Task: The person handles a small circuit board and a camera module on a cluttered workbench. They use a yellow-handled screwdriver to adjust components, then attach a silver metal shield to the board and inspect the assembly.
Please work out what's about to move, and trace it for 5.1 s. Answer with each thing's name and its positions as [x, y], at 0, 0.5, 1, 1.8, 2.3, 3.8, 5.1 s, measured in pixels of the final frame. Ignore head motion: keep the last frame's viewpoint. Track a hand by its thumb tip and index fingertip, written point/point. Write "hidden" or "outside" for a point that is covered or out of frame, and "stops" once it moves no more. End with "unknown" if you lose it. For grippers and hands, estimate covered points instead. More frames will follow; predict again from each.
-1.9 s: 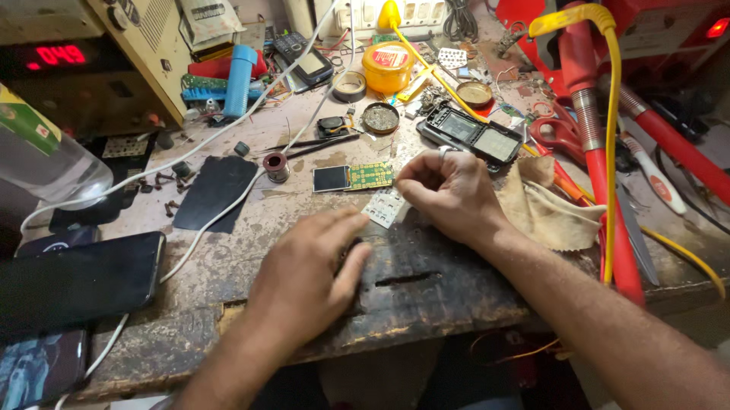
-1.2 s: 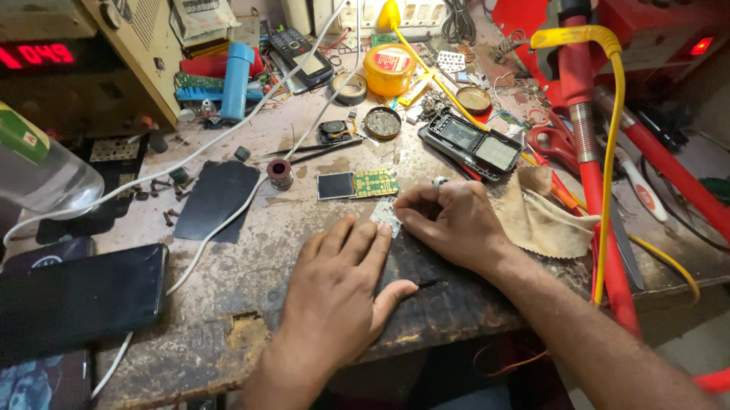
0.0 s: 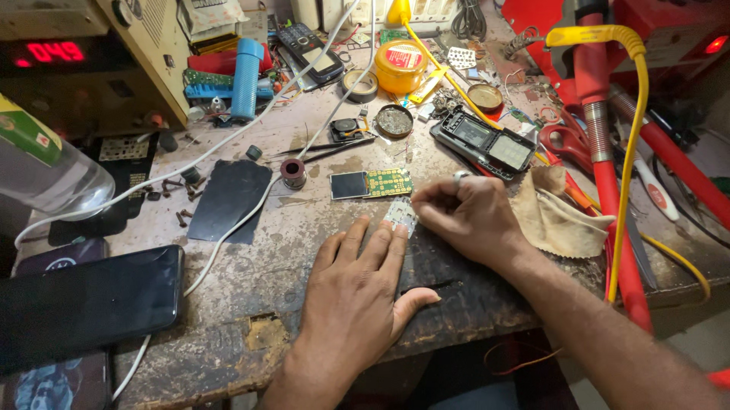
right hand: [418, 206]/[416, 197] [419, 209]/[419, 199] [427, 202]/[426, 193] [429, 208]/[428, 199] [428, 207]/[429, 198] [421, 234]/[421, 224] [419, 231]/[419, 221]

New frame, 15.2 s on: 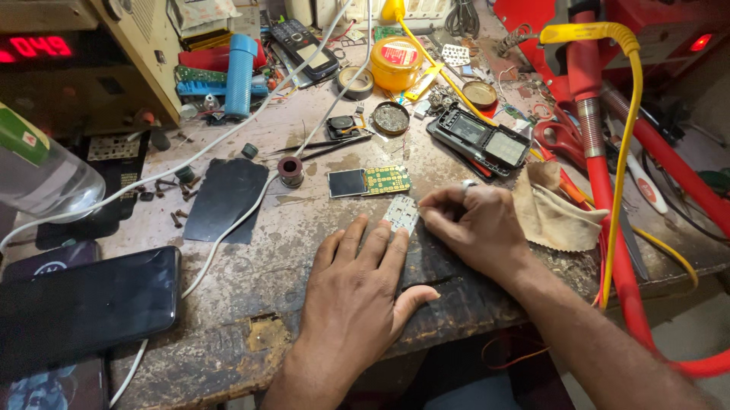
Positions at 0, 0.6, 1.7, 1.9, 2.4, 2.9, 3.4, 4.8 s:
white keypad dome sheet: [401, 214] [401, 214] [400, 214] [402, 215] [401, 214] [401, 215] [403, 214] [402, 233]

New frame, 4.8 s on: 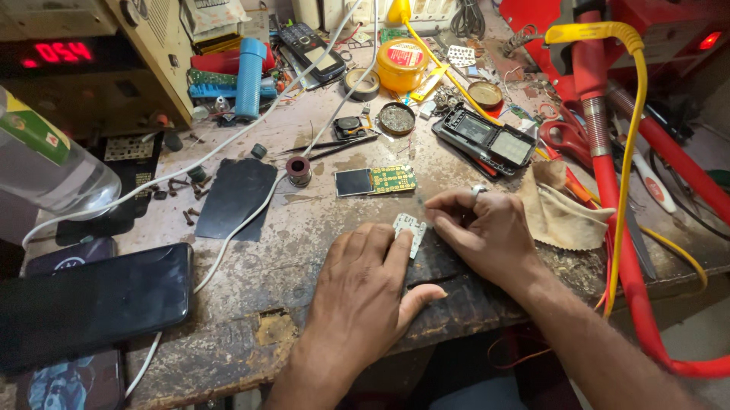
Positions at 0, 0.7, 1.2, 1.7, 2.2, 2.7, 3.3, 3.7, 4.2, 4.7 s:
left hand: [441, 295]/[403, 230] [445, 297]/[405, 228] [434, 278]/[395, 233] [439, 287]/[410, 236] stops
right hand: [433, 216]/[432, 202] [428, 218]/[428, 209] [428, 228]/[428, 218] [430, 233]/[429, 221] [426, 228]/[427, 218] stops

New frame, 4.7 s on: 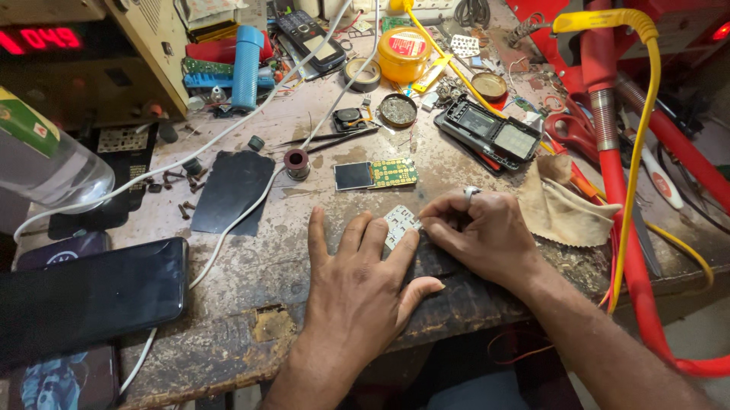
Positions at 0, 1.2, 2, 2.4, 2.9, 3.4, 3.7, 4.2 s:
left hand: [442, 285]/[411, 228] [440, 284]/[411, 228] [441, 284]/[410, 229] [440, 285]/[409, 228] [439, 284]/[410, 229] [438, 282]/[409, 228] [426, 273]/[409, 227] [374, 242]/[386, 221]
right hand: [426, 223]/[426, 212] [428, 225]/[427, 214] [427, 227]/[426, 217] [424, 219]/[424, 209] [426, 221]/[425, 211] [426, 218]/[426, 209] [436, 199]/[436, 195] [428, 226]/[422, 187]

